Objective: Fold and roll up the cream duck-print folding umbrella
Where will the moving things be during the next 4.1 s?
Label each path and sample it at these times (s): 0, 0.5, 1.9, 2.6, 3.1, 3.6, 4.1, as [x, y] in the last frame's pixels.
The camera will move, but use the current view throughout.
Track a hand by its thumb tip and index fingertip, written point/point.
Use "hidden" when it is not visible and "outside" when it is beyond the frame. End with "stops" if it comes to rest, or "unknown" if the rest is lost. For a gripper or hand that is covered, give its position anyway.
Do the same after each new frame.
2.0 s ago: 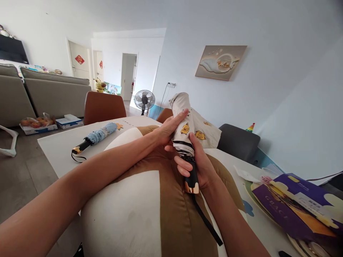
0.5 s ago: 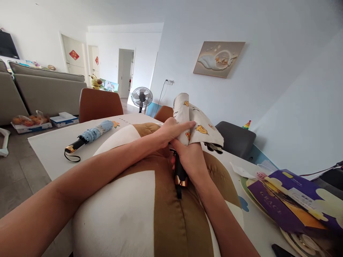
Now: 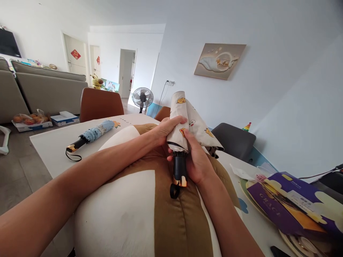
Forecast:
cream duck-print folding umbrella: [180, 136] [184, 138] [180, 141] [182, 144] [174, 137] [180, 139] [188, 139]
left hand: [186, 120]/[185, 125] [189, 119]/[186, 128] [178, 125]/[171, 116] [215, 130]/[217, 133] [134, 132]/[136, 139] [170, 119]/[173, 116] unknown
right hand: [183, 129]/[173, 133] [182, 130]/[174, 137] [169, 139]/[170, 142] [169, 141]/[171, 147] [174, 136]/[170, 141] [171, 142]/[174, 141] [178, 140]/[182, 143]

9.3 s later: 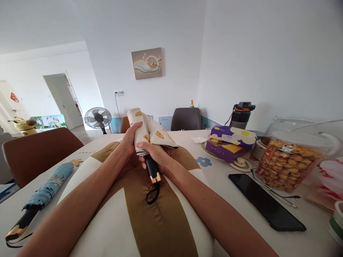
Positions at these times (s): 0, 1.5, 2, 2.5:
left hand: [143, 122]/[149, 126] [146, 129]/[142, 129] [142, 127]/[142, 129] [155, 128]/[166, 128]
right hand: [136, 143]/[138, 146] [129, 150]/[135, 151] [131, 144]/[131, 146] [127, 152]/[134, 152]

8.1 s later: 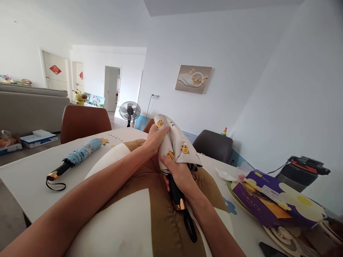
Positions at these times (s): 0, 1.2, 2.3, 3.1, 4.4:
cream duck-print folding umbrella: [171, 152] [168, 157] [170, 157] [171, 162] [173, 158]
left hand: [172, 128]/[168, 128] [151, 124]/[149, 118] [166, 138]/[179, 140] unknown

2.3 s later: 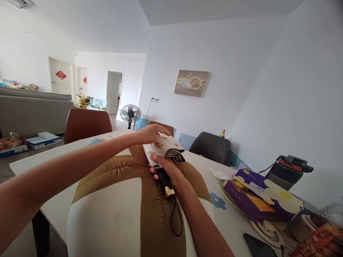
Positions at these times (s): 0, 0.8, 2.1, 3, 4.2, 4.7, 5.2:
right hand: [151, 155]/[151, 158] [150, 156]/[151, 158] [152, 154]/[152, 158] [153, 159]/[157, 160] [160, 154]/[161, 167] [156, 155]/[155, 165] [151, 156]/[152, 160]

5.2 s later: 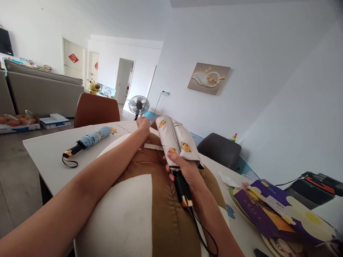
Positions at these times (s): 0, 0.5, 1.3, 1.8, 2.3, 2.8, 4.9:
cream duck-print folding umbrella: [174, 150] [169, 152] [181, 149] [180, 147] [178, 150] [179, 153] [193, 149]
right hand: [167, 153]/[166, 158] [159, 158]/[161, 153] [178, 148]/[182, 142] [179, 144]/[171, 145] [168, 155]/[168, 159] [167, 156]/[168, 161] [181, 152]/[180, 154]

